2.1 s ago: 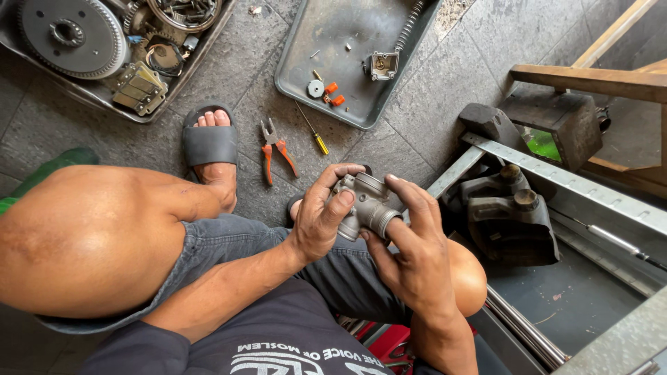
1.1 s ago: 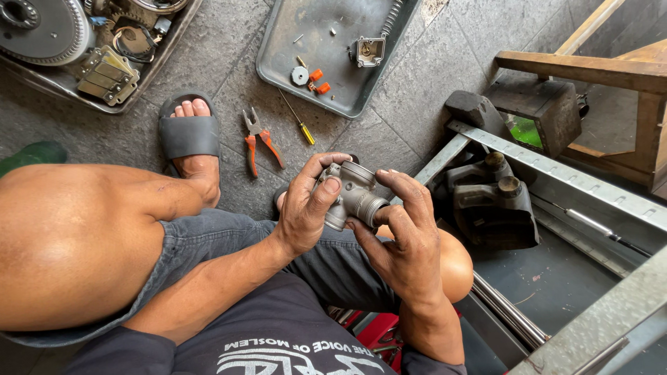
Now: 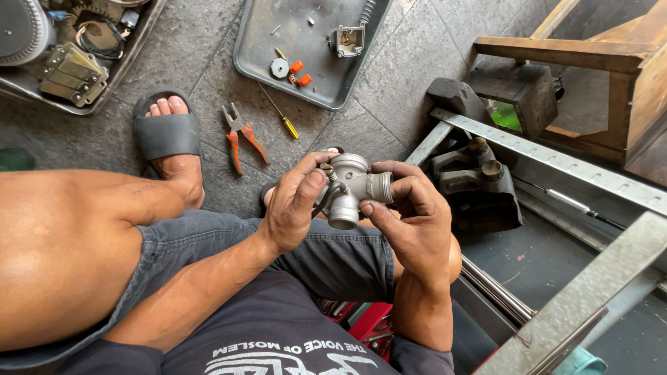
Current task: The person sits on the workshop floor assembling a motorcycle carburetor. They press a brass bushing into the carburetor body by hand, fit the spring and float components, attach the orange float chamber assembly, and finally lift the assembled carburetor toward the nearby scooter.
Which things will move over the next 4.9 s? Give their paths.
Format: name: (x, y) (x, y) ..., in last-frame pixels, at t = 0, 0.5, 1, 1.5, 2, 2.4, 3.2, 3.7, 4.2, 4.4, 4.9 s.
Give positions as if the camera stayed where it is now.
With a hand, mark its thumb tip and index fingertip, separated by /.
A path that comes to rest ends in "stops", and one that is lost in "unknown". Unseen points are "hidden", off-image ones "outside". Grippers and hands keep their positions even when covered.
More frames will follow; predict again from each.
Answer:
left hand: (317, 174)/(335, 158) (320, 172)/(338, 156) (315, 169)/(337, 161) (314, 169)/(334, 161) (312, 171)/(339, 170) (312, 172)/(335, 160) (319, 170)/(339, 176) (321, 176)/(334, 174) (322, 192)/(334, 190) (317, 189)/(336, 181) (315, 183)/(341, 165)
right hand: (365, 207)/(381, 203) (367, 204)/(382, 195) (371, 199)/(385, 189) (383, 189)/(390, 181) (389, 185)/(395, 178) (383, 189)/(391, 182) (388, 180)/(392, 173) (385, 195)/(395, 183) (392, 188)/(393, 178) (386, 190)/(387, 179) (385, 189)/(380, 179)

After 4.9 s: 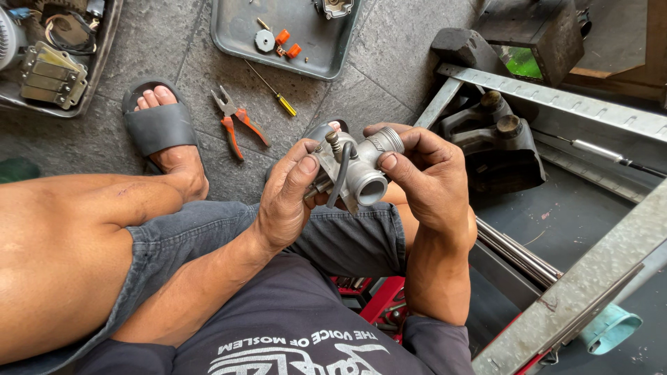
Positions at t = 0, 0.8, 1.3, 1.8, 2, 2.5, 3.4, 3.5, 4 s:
silver carburetor body: (354, 167) (341, 167) (341, 165) (349, 166) (354, 168) (352, 161) (349, 229) (336, 214) (333, 157)
left hand: (307, 158)/(337, 136) (292, 153)/(327, 138) (296, 152)/(330, 138) (300, 151)/(335, 143) (303, 155)/(334, 137) (294, 149)/(329, 131) (313, 200)/(364, 195) (292, 182)/(353, 180) (288, 125)/(342, 138)
right hand: (385, 157)/(380, 146) (355, 180)/(376, 167) (355, 182)/(378, 167) (374, 169)/(386, 155) (378, 162)/(387, 148) (375, 164)/(386, 147) (292, 57)/(298, 41) (271, 13)/(278, 1) outside

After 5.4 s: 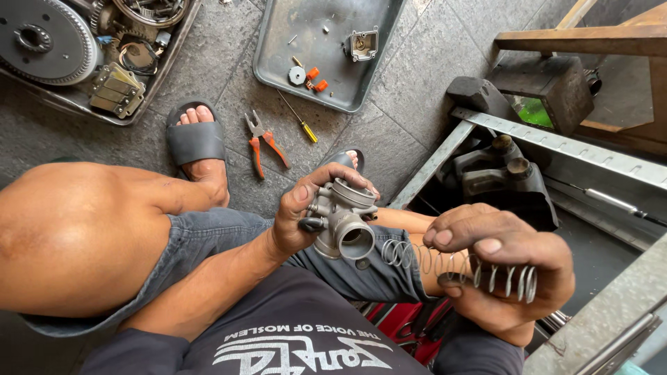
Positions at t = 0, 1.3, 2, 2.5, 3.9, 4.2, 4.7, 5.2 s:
silver carburetor body: (343, 220) (340, 210) (360, 224) (352, 204) (343, 174) (343, 174) (334, 165) (327, 164)
long coil spring: (456, 267) (340, 267) (405, 272) (405, 260) (399, 165) (396, 167) hidden hidden
round gray carburetor cap: (297, 75) (297, 75) (297, 75) (295, 74) (432, 162) (418, 164) (387, 166) (382, 166)
left hand: (304, 185)/(359, 183) (304, 180)/(355, 180) (333, 198)/(372, 193) (319, 178)/(364, 177) (323, 162)/(331, 153) (325, 162)/(331, 153) (320, 156)/(323, 137) (320, 156)/(318, 134)
right hand: (448, 281)/(498, 239) (371, 258)/(381, 229) (441, 80)/(442, 105) (290, 51)/(272, 38) (432, 172)/(417, 134) (410, 182)/(401, 141) (381, 183)/(374, 134) (373, 186)/(366, 136)

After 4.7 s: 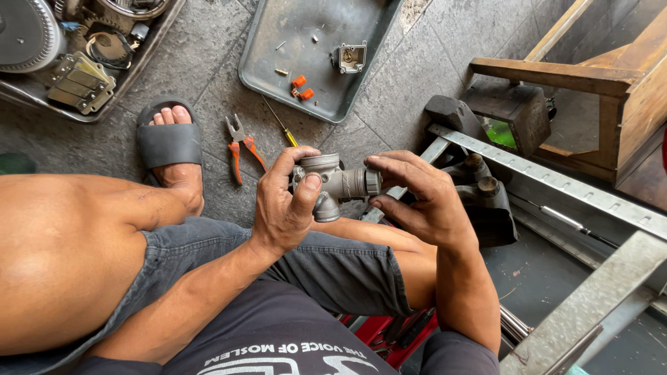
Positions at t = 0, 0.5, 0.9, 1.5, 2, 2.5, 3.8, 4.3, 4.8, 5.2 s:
silver carburetor body: (328, 185) (322, 184) (329, 189) (332, 185) (332, 180) (336, 180) (329, 189) (333, 187) (337, 196) (344, 210)
round gray carburetor cap: (372, 182) (365, 182) (375, 191) (371, 190) (373, 184) (379, 182) (372, 201) (375, 198) (378, 208) (386, 219)
left hand: (317, 178)/(315, 155) (317, 178)/(311, 152) (335, 202)/(320, 159) (343, 205)/(323, 156) (345, 204)/(312, 141) (350, 221)/(319, 147) (337, 217)/(321, 160) (340, 216)/(325, 162) (343, 219)/(330, 169) (341, 225)/(337, 182)
right hand: (373, 205)/(370, 158) (364, 207)/(362, 159) (374, 175)/(385, 194) (371, 179)/(372, 220) (372, 207)/(384, 161) (367, 194)/(372, 169) (361, 229)/(368, 176) (363, 214)/(372, 171) (367, 229)/(367, 182) (374, 247)/(376, 196)

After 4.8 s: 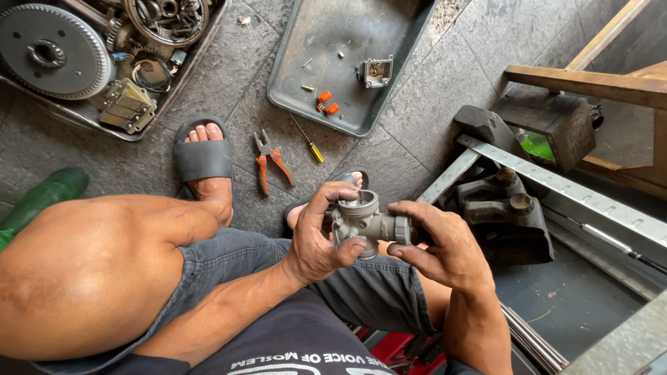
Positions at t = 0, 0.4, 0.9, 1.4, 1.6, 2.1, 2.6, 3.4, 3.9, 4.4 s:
silver carburetor body: (361, 223) (367, 237) (364, 239) (358, 232) (359, 232) (357, 220) (364, 227) (372, 265) (372, 261) (377, 258)
round gray carburetor cap: (402, 230) (409, 246) (403, 246) (397, 239) (396, 238) (399, 222) (407, 237) hidden hidden (409, 259)
left hand: (366, 248)/(354, 194) (364, 254)/(361, 207) (354, 241)/(363, 210) (352, 246)/(352, 202) (346, 231)/(357, 201) (353, 246)/(349, 191) (362, 249)/(345, 194) (363, 279)/(371, 240) (362, 273)/(374, 234) (363, 269)/(367, 243)
right hand: (390, 253)/(391, 207) (396, 274)/(400, 224) (389, 269)/(392, 222) (379, 257)/(390, 215) (383, 257)/(390, 213) (387, 242)/(398, 196) (394, 258)/(399, 215) (379, 285)/(376, 262) (380, 279)/(373, 259) (379, 269)/(395, 211)

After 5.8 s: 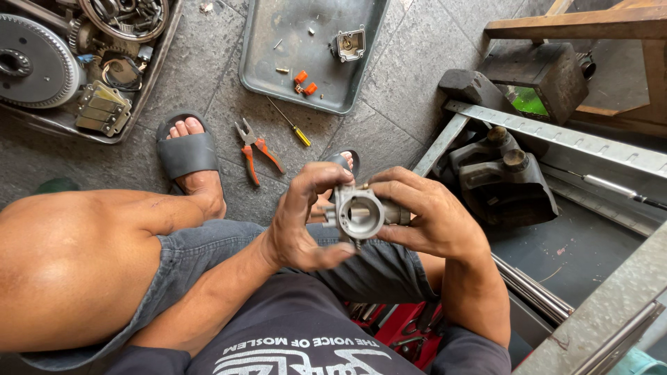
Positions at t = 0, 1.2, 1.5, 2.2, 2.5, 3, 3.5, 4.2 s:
silver carburetor body: (360, 214) (352, 228) (334, 193) (329, 174) (323, 171) (324, 170) (332, 184) (339, 249)
round gray carburetor cap: (403, 214) (365, 190) (330, 157) (323, 141) (315, 138) (316, 137) (326, 146) (367, 235)
square metal float bowl: (349, 45) (349, 45) (349, 45) (357, 30) outside stops
tiny silver float needle valve: (311, 31) (311, 31) (311, 31) (311, 31) (311, 31) (313, 26) (380, 110) (382, 168)
left hand: (350, 248)/(333, 171) (342, 195)/(365, 184) (312, 165)/(331, 154) (307, 143)/(326, 136) (301, 141)/(320, 134) (302, 140)/(320, 133) (307, 158)/(327, 141) (345, 266)/(355, 179)
right hand: (377, 237)/(366, 191) (406, 183)/(402, 154) (373, 75)/(380, 58) (329, 37)/(347, 18) (313, 8)/outside outside (378, 83)/(371, 78) (385, 171)/(379, 164)

